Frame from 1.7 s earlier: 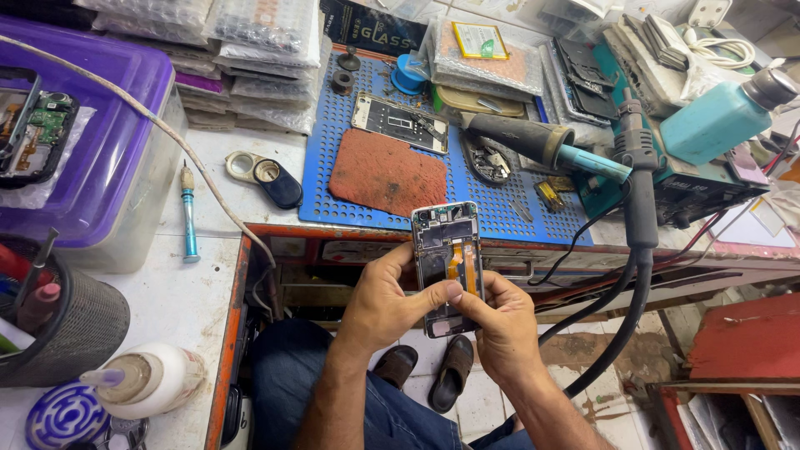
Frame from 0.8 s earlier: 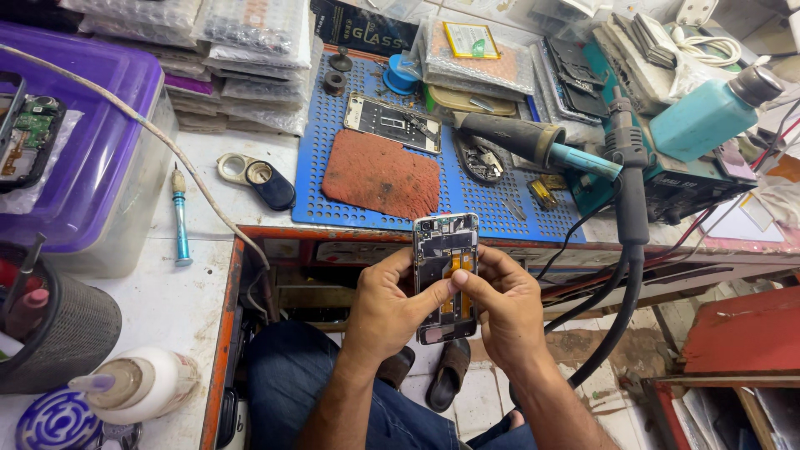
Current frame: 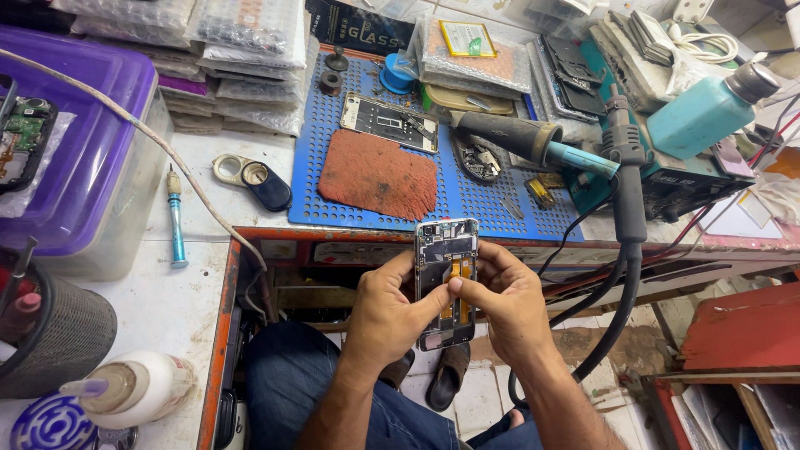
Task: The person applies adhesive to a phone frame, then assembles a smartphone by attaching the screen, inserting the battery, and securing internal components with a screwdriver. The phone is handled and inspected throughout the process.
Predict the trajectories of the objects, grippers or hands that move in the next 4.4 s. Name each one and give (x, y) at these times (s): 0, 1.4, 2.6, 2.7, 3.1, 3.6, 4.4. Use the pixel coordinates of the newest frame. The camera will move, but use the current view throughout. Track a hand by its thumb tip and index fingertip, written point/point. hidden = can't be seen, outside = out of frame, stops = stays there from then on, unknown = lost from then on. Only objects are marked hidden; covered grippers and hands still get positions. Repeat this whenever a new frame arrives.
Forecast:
left hand: (456, 283)/(452, 265) (456, 285)/(454, 270) (447, 278)/(446, 262) (448, 278)/(448, 262) (455, 277)/(450, 261) (444, 272)/(446, 257) (441, 271)/(443, 254)
right hand: (456, 283)/(460, 247) (463, 271)/(467, 256) (458, 260)/(460, 248) (458, 260)/(460, 247) (459, 259)/(461, 245) (452, 261)/(455, 247) (465, 255)/(459, 237)

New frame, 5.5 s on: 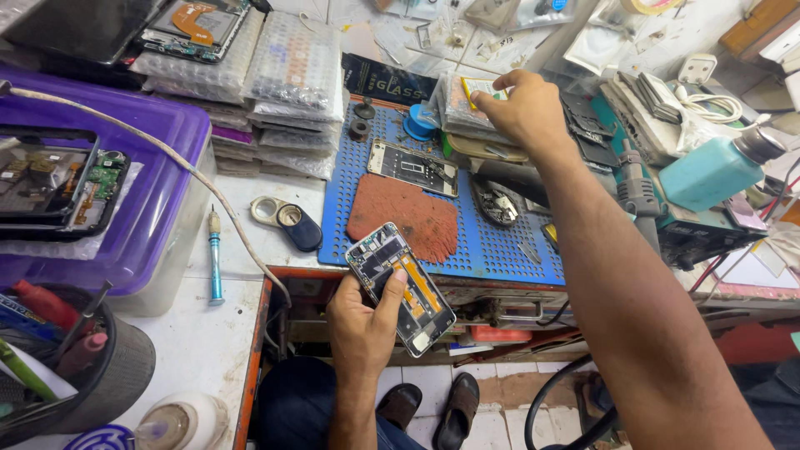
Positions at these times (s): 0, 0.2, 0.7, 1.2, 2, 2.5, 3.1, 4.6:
opened smartphone: (400, 289) (400, 291) (395, 286) (396, 285) (420, 301) (421, 299) (428, 302) (410, 286)
white phone battery with yellow edges: (485, 93) (475, 94) (473, 94) (468, 101) (421, 313) (419, 313) (429, 317) (407, 297)
left hand: (401, 272)/(396, 268) (397, 273)/(394, 268) (398, 269)/(391, 262) (398, 272)/(392, 264) (421, 293)/(420, 280) (428, 300)/(424, 281) (432, 301)/(430, 283) (418, 275)/(401, 275)
right hand: (476, 99)/(500, 88) (459, 109)/(484, 81) (466, 109)/(480, 70) (504, 116)/(495, 104) (465, 348)/(434, 321) (452, 344)/(436, 318) (452, 341)/(467, 286) (427, 275)/(415, 252)

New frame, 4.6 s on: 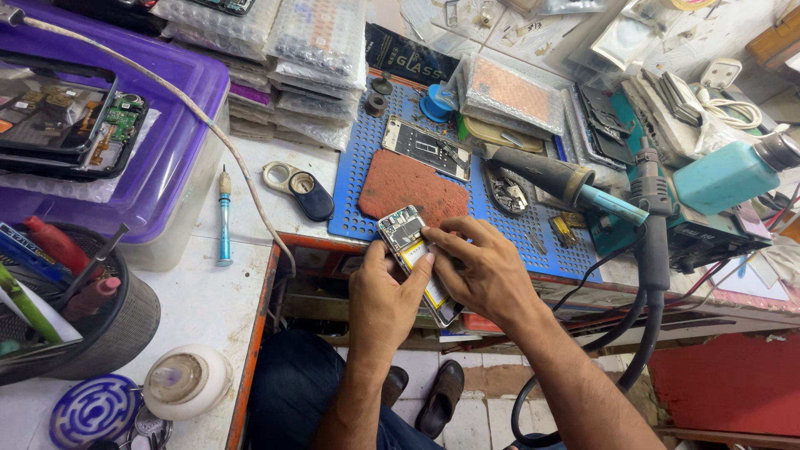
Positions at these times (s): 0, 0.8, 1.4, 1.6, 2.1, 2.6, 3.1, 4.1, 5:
opened smartphone: (420, 265) (421, 218) (415, 208) (419, 212) (418, 207) stops
white phone battery with yellow edges: (424, 273) (434, 220) (426, 209) (430, 213) (429, 208) (428, 205) (428, 204) (431, 209) (431, 209)
small metal shield plate: (451, 155) (451, 155) (451, 155) (451, 155) (451, 155) (451, 155) (451, 155) (451, 155) (458, 124)
left hand: (429, 254)/(411, 254) (437, 226)/(404, 214) (422, 237)/(347, 186) (416, 252)/(346, 192) (428, 241)/(402, 186) (430, 245)/(402, 187) (428, 247)/(403, 186) (410, 221)/(378, 175) (352, 185)/(348, 158)
right hand: (437, 256)/(427, 232) (452, 253)/(451, 236) (448, 244)/(440, 221) (448, 244)/(441, 223) (442, 238)/(441, 219) (445, 233)/(445, 215) (445, 235)/(445, 216) (482, 376)/(447, 379) (463, 140)/(461, 127)

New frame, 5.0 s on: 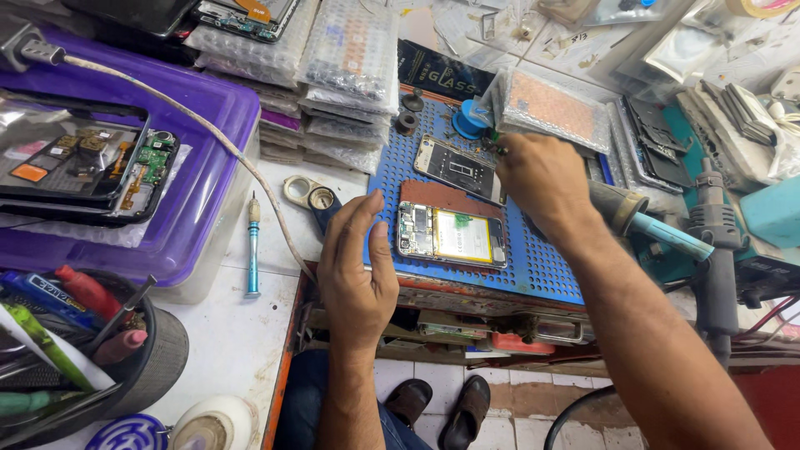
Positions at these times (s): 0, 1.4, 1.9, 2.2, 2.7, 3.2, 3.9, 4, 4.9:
blue precision screwdriver: (252, 247) (252, 247) (252, 247) (252, 247) (252, 247) (376, 205) (502, 162) (509, 161) (472, 223)
small metal shield plate: (492, 148) (408, 222) (404, 223) (408, 230) (415, 229) stops
left hand: (379, 222)/(376, 194) (418, 262)/(405, 235) (420, 262)/(404, 232) (423, 263)/(409, 242) (422, 263)/(408, 238) (425, 263)/(399, 220) (429, 258)/(402, 221) (428, 257)/(404, 219) (422, 249)/(405, 242)
right hand: (498, 166)/(496, 151) (406, 210)/(401, 203) (415, 201)/(411, 186) (433, 205)/(430, 193) (434, 209)/(428, 196) (250, 308)/(235, 285) (510, 160)/(542, 143) (519, 156)/(551, 139) (486, 229)/(528, 205)

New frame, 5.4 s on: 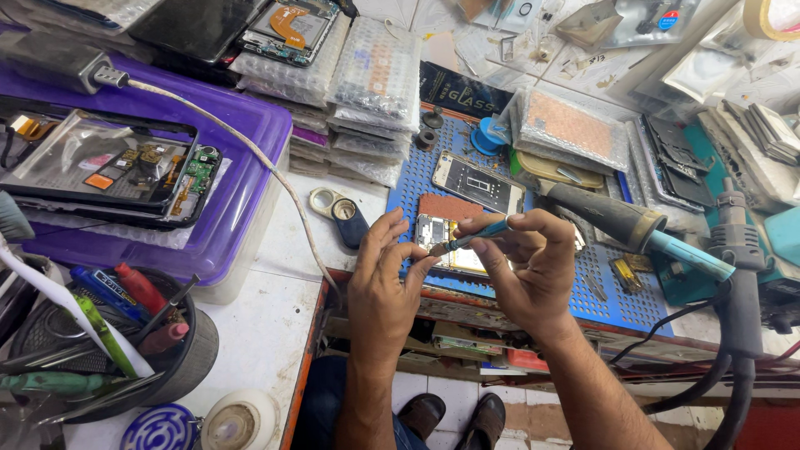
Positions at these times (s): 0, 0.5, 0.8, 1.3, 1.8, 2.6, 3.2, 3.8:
blue precision screwdriver: (475, 236) (465, 211) (453, 208) (463, 205) (468, 205) (449, 206) stops
left hand: (437, 260)/(419, 251) (457, 275)/(409, 226) (454, 275)/(427, 246) stops
right hand: (482, 244)/(515, 220) (471, 219)/(501, 190) (462, 211)/(490, 177) (474, 208)/(506, 176) (478, 210)/(511, 176) (447, 213)/(476, 178) (438, 218)/(466, 175) (438, 218)/(466, 174)

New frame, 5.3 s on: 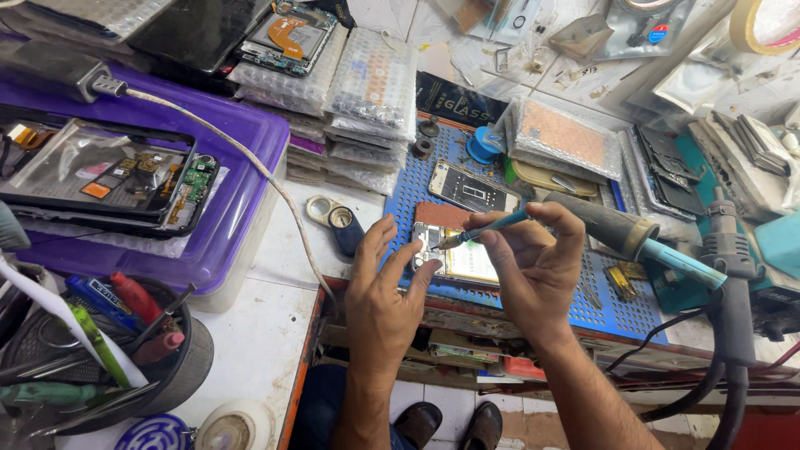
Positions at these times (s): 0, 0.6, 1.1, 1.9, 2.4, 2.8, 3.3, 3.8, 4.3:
blue precision screwdriver: (482, 229) (475, 246) (474, 246) (448, 203) (448, 199) (443, 199) (437, 200) (448, 197) (612, 269)
left hand: (438, 267)/(418, 245) (433, 270)/(417, 263) (433, 271)/(417, 263) (448, 282)/(402, 226) (446, 280)/(404, 228) (447, 280)/(406, 228) (446, 279)/(405, 229) (449, 281)/(406, 229) (455, 284)/(408, 236)
right hand: (490, 238)/(530, 208) (484, 254)/(523, 225) (481, 255)/(518, 223) (451, 210)/(476, 173) (437, 204)/(468, 164) (434, 206)/(464, 166) (427, 209)/(453, 165) (445, 212)/(478, 162) (589, 270)/(656, 275)

